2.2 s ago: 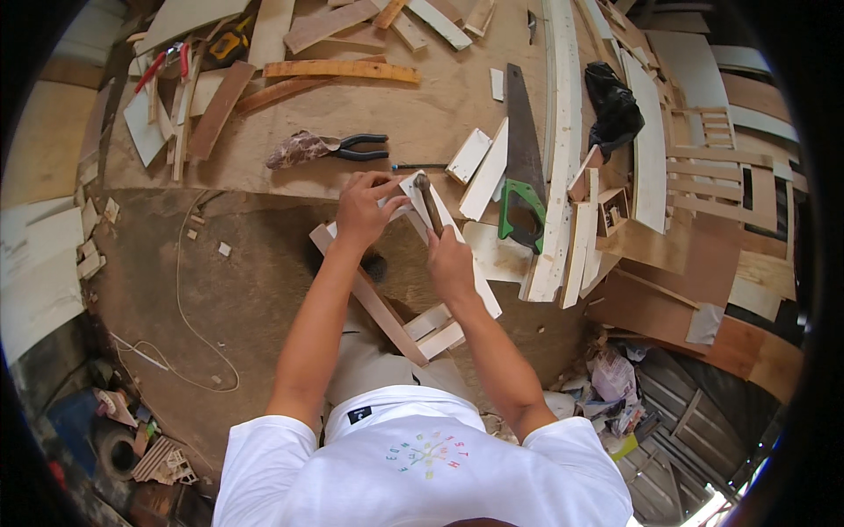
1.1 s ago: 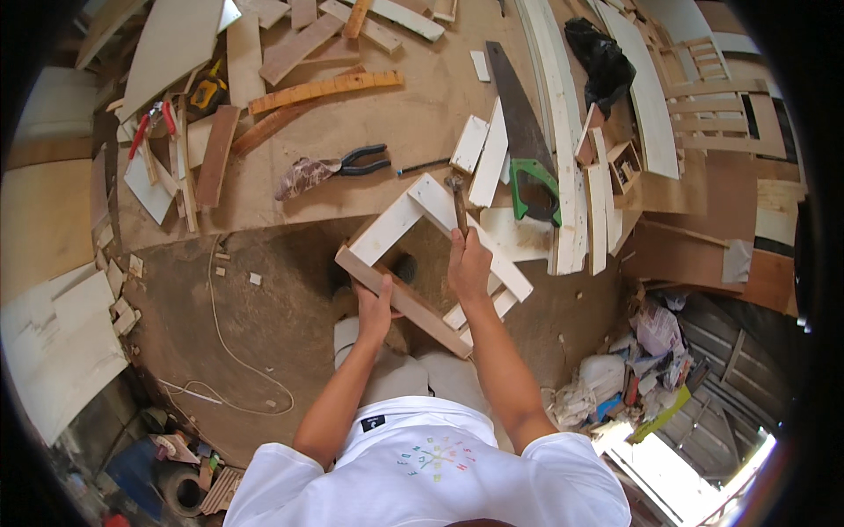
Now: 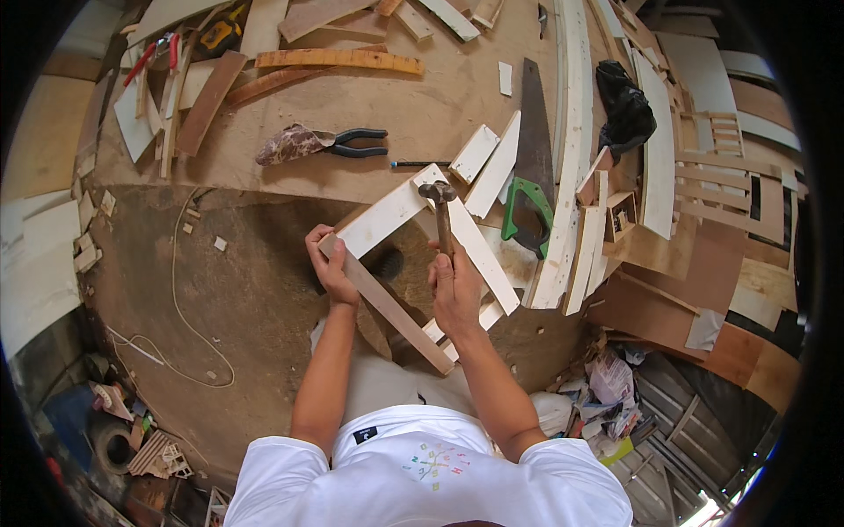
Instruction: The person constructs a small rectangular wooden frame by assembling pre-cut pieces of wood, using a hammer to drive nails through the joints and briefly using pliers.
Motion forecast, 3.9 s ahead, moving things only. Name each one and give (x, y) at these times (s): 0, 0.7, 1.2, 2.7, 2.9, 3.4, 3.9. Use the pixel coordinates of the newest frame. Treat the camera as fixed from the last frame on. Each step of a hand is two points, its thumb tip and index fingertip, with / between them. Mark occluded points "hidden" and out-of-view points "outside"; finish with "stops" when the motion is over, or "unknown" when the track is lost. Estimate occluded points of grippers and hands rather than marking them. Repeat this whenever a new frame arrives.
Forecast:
hammer with wooden handle: (443, 220) (456, 189) (437, 186) (445, 187) stops
rectangular wooden frame: (419, 266) (435, 255) stops
left hand: (338, 241)/(329, 229) (349, 217)/(344, 212) (349, 218)/(346, 215) (345, 215)/(342, 211) stops
right hand: (442, 250)/(432, 247) (452, 225)/(469, 196) (443, 224)/(460, 189) (454, 221)/(472, 189) (448, 219)/(460, 186) (454, 219)/(464, 185) (451, 219)/(469, 184)

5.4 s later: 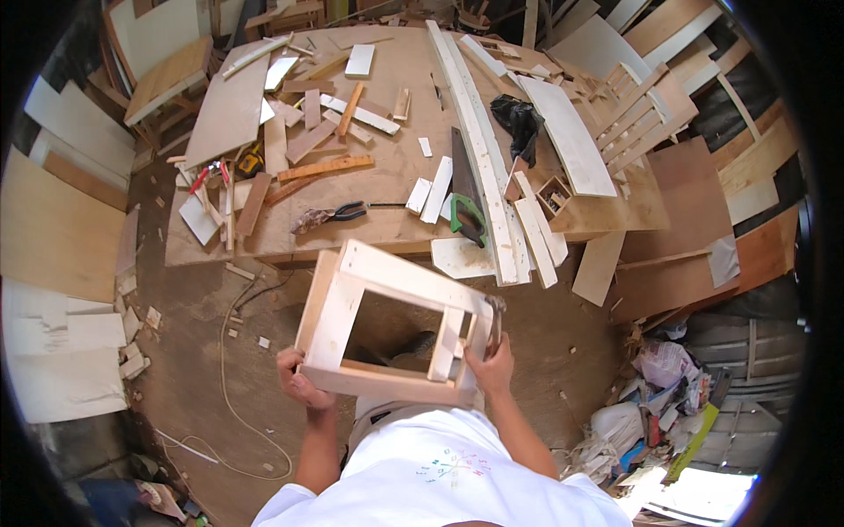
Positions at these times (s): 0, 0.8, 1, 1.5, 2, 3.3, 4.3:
hammer with wooden handle: (496, 327) (443, 215) (423, 201) (407, 198) (425, 180) (462, 152) (443, 144)
rectangular wooden frame: (396, 325) (351, 203) (354, 170) (362, 131) (361, 159) (392, 169) (368, 156)
left hand: (299, 376)/(304, 362) (333, 254)/(331, 257) (346, 221)/(342, 224) (375, 166)/(361, 181) (369, 209)/(350, 194) (359, 160)/(373, 163) (345, 138)/(341, 135)
right hand: (465, 350)/(490, 345) (424, 231)/(433, 237) (413, 219)/(420, 217) (411, 212)/(416, 212) (409, 195)/(414, 194) (423, 164)/(444, 178) (412, 155)/(418, 163)

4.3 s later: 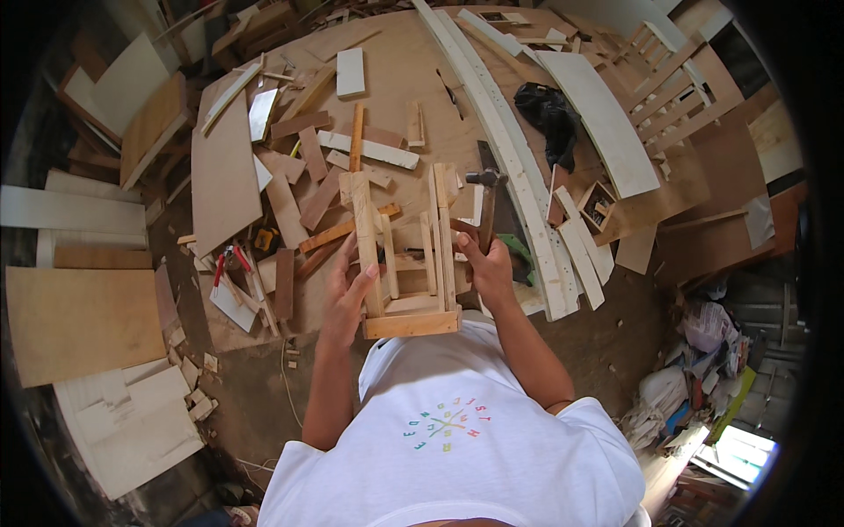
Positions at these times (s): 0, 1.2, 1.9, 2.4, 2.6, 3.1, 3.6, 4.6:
hammer with wooden handle: (487, 211) (515, 218) (378, 115) (439, 104) (472, 115) (472, 123) (487, 132) (488, 131)
rectangular wooden frame: (404, 257) (406, 249) (400, 234) (403, 231) (411, 220) (418, 211) (418, 211) (411, 212)
small white board with nails: hidden (481, 258) (412, 179) (394, 162) (402, 160) (408, 153) (415, 152) (402, 156)
left hand: (375, 262)/(365, 234) (371, 227)/(342, 195) (393, 202)/(353, 149) (369, 173)/(351, 146) (380, 168)/(364, 140) (384, 159)/(373, 132) (389, 165)/(381, 133) (374, 168)/(370, 134)
right hand: (454, 238)/(459, 234) (486, 234)/(495, 242) (385, 146)/(407, 136) (418, 141)/(449, 137) (438, 170)/(459, 145) (442, 162)/(447, 126) (455, 166)/(468, 140) (446, 169)/(478, 158)

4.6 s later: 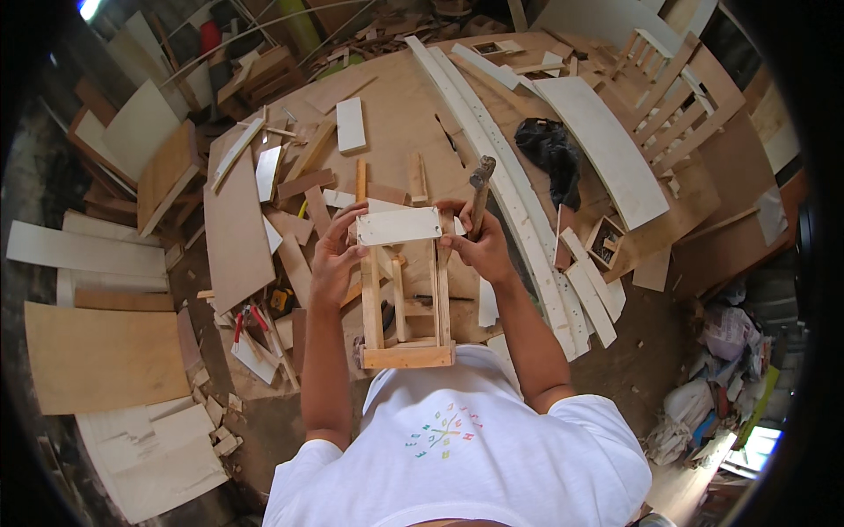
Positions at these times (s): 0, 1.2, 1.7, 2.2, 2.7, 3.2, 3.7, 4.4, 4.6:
hammer with wooden handle: (479, 198) (514, 320) (513, 317) (506, 318) (504, 317) (497, 315) (495, 308) (506, 306) (499, 303)
rectangular wooden frame: (406, 292) (407, 323) stops
small white board with nails: (398, 227) (411, 325) (411, 324) (410, 325) (411, 328) (416, 322) (418, 320) (414, 323) (409, 329)
left hand: (369, 248)/(364, 212) (365, 339)/(360, 310) (369, 345)/(364, 320) (369, 345)/(363, 320) (368, 347)/(358, 315) (420, 353)/(407, 307) (425, 333)/(417, 301) (367, 337)/(359, 320) (377, 344)/(351, 316)
right hand: (440, 243)/(472, 227) (457, 335)/(487, 328) (456, 333)/(484, 330) (455, 331)/(480, 331) (449, 338)/(478, 334) (450, 337)/(482, 332) (448, 337)/(451, 303) (454, 331)/(486, 327) (452, 334)/(465, 322)

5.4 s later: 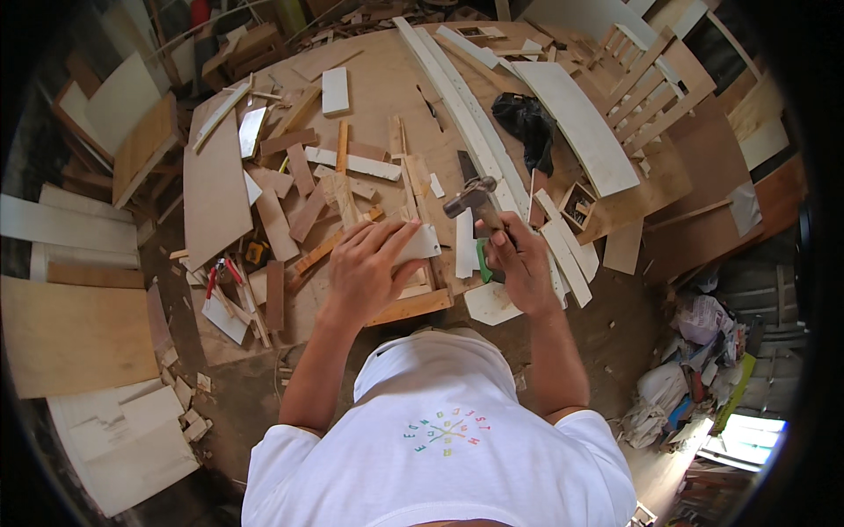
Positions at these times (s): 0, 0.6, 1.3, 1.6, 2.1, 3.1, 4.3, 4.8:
hammer with wooden handle: (485, 213) (486, 236) (474, 248) (491, 231) (474, 249) (484, 242) (473, 246) (466, 253)
right hand: (483, 240)/(481, 225) (508, 263)/(482, 221) (504, 268)/(476, 234) (511, 260)/(494, 219) (502, 271)/(476, 234) (499, 267)/(482, 227) (503, 262)/(475, 228) (503, 275)/(467, 242)

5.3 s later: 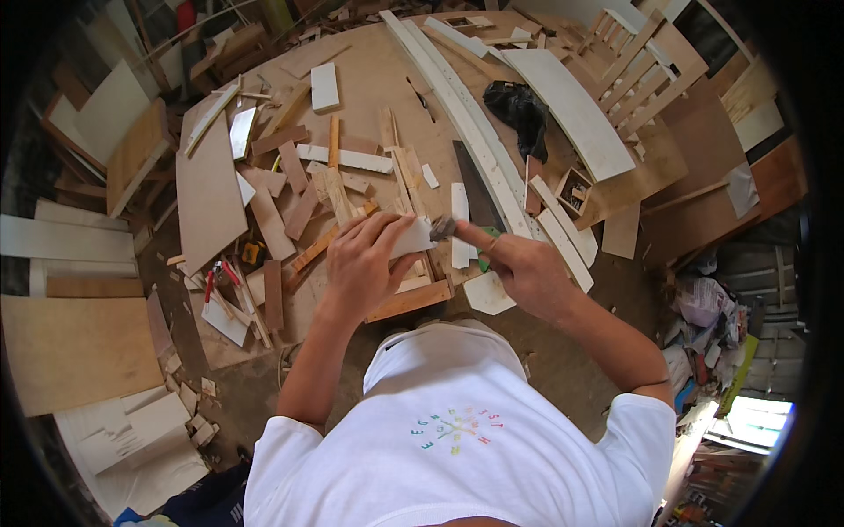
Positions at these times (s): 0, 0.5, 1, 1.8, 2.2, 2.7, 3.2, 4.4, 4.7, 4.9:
hammer with wooden handle: (466, 236) (462, 238) (450, 248) (464, 236) (505, 197) (405, 260) (401, 260) (449, 250) (465, 254) (412, 257)
left hand: (414, 252)/(409, 217) (414, 253)/(409, 216) (413, 255)/(409, 216) (411, 257)/(408, 217) (409, 248)/(400, 207) (354, 217)/(329, 206) (364, 220)/(345, 194) (368, 219)/(354, 189) stops
right hand: (505, 246)/(480, 213) (500, 256)/(466, 226) (491, 265)/(459, 233) (491, 252)/(470, 215) (498, 231)/(495, 182) (429, 290)/(404, 240) (422, 297)/(413, 251) (432, 298)/(422, 249) (433, 294)/(429, 242) (416, 299)/(400, 247)

